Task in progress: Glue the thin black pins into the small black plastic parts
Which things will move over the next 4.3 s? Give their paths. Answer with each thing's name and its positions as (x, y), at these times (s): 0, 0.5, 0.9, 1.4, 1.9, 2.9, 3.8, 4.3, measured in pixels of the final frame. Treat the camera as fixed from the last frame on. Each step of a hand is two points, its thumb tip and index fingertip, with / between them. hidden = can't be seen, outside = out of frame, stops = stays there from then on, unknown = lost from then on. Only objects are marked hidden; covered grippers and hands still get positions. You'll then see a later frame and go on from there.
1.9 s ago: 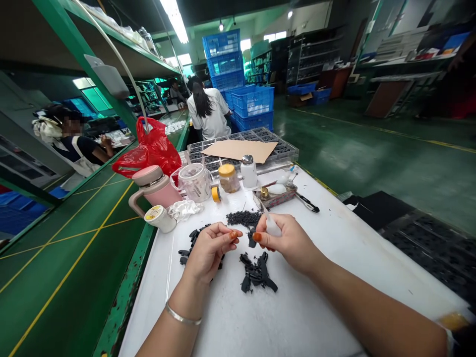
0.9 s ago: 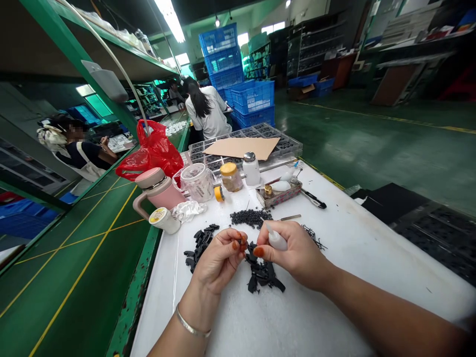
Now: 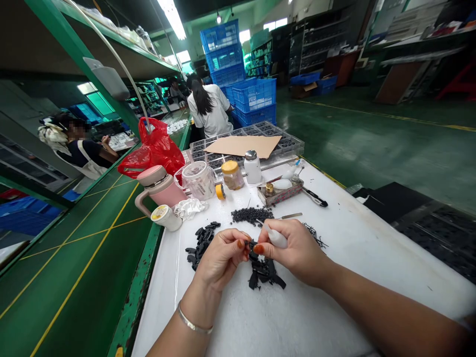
small white glue bottle: (277, 238) (277, 238) (276, 236) (276, 233) (275, 235) (272, 231) (267, 256) hidden
small black plastic part: (252, 246) (253, 247) (253, 246) (254, 245) (252, 245) (252, 247) (257, 265) hidden
left hand: (248, 240)/(247, 241) (247, 241)/(246, 242) (249, 242)/(247, 241) (253, 242)/(250, 242) (252, 241)/(248, 242) (250, 239)/(251, 238) (208, 216)/(208, 213) (222, 234)/(225, 236)
right hand: (252, 246)/(265, 251) (252, 247)/(265, 252) (251, 246)/(265, 251) (253, 244)/(266, 249) (255, 243)/(264, 250) (250, 243)/(262, 244) (267, 269)/(272, 271) unknown

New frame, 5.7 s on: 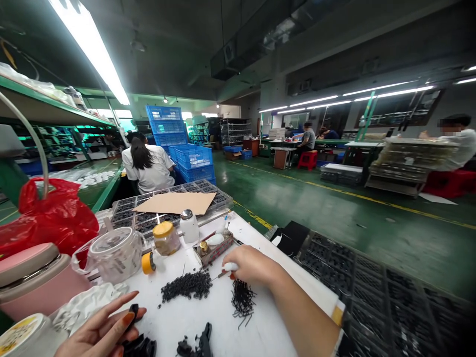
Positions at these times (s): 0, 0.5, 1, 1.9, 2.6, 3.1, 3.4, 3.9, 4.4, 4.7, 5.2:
small white glue bottle: (230, 267) (220, 266) (209, 295) (206, 316) (196, 331) (198, 313) (207, 282) (210, 280) (207, 280) stops
small black plastic part: hidden (159, 318) (167, 327) (175, 329) (178, 322) (178, 317) (171, 311) (156, 309) (158, 319) stops
thin black pin: hidden hidden (184, 323) (176, 345) hidden hidden hidden hidden hidden hidden hidden
right hand: (236, 275)/(229, 277) (203, 285)/(207, 281) (184, 316)/(192, 311) (182, 322)/(187, 330) (189, 324)/(184, 340) (188, 320)/(190, 318) (200, 281)/(195, 268) (195, 293)/(209, 276) (199, 284)/(201, 278) stops

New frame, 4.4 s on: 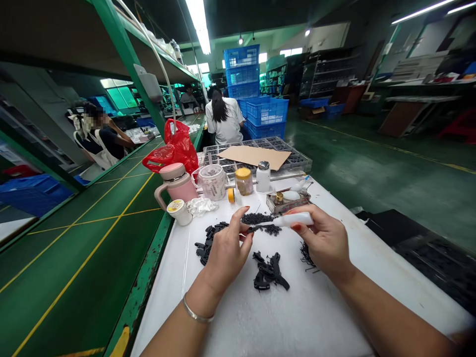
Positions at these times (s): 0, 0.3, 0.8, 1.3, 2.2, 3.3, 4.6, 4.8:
small white glue bottle: (296, 220) (295, 220) (294, 221) (298, 219) (282, 241) (290, 229) stops
small black plastic part: (249, 230) (250, 230) (251, 231) (250, 230) (265, 236) (267, 239) stops
left hand: (249, 234)/(248, 208) (249, 235)/(249, 209) (249, 236)/(250, 209) (249, 235)/(250, 209) (256, 237)/(256, 211) (270, 239)/(267, 239) (217, 212)/(218, 209) (210, 210)/(211, 204)
right hand: (288, 220)/(288, 217) (288, 219)/(288, 217) (288, 221)/(288, 219) (293, 217)/(293, 216) (268, 230)/(267, 237) (268, 232)/(273, 235) (270, 228)/(279, 239) (270, 230)/(277, 240)

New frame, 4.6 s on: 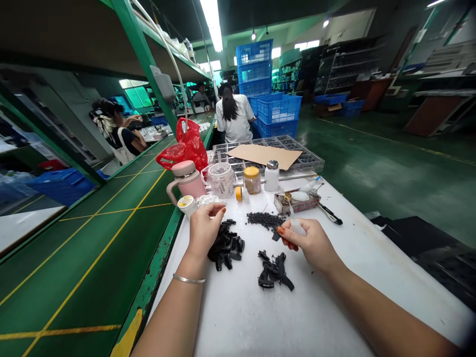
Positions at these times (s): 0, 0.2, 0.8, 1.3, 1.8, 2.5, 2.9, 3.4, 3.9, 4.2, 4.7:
small white glue bottle: (296, 228) (294, 228) (301, 233) (304, 228) (304, 234) (311, 221) (317, 224) (316, 226) (310, 225) (304, 227) (303, 235)
small black plastic part: (277, 235) (275, 237) (279, 236) (281, 229) (281, 234) (293, 227) (305, 220) (304, 221) (296, 224) (285, 237) (281, 246)
crumpled white cloth: (206, 200) (217, 202) (211, 197) (220, 200) (267, 243) (220, 182) (220, 201) stops
left hand: (224, 210)/(225, 207) (217, 207)/(219, 202) (240, 204)/(240, 206) (219, 202)/(222, 203) (271, 225)/(265, 229) (220, 187)/(220, 181) (239, 210)/(242, 207) (245, 222)/(248, 225) (252, 218)/(253, 220) (265, 224)/(263, 225) (262, 232)/(258, 230)
right hand: (277, 227)/(285, 239) (276, 230)/(283, 240) (281, 229)/(286, 241) (284, 225)/(288, 236) (283, 230)/(287, 241) (296, 221)/(297, 226) (307, 217)/(311, 227) (306, 218)/(310, 227) (298, 220)/(301, 226) (287, 229)/(288, 238) (282, 239)/(285, 251)

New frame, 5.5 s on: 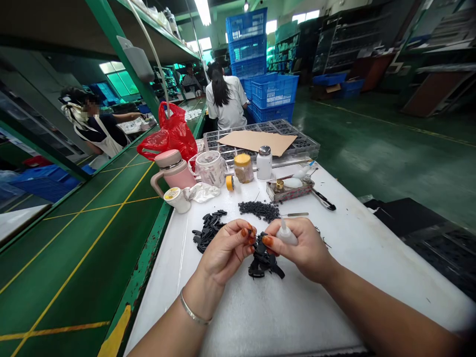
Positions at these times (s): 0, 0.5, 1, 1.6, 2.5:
left hand: (250, 229)/(248, 230) (251, 233)/(249, 231) (253, 234)/(250, 231) (254, 235)/(250, 232) (242, 218)/(246, 214)

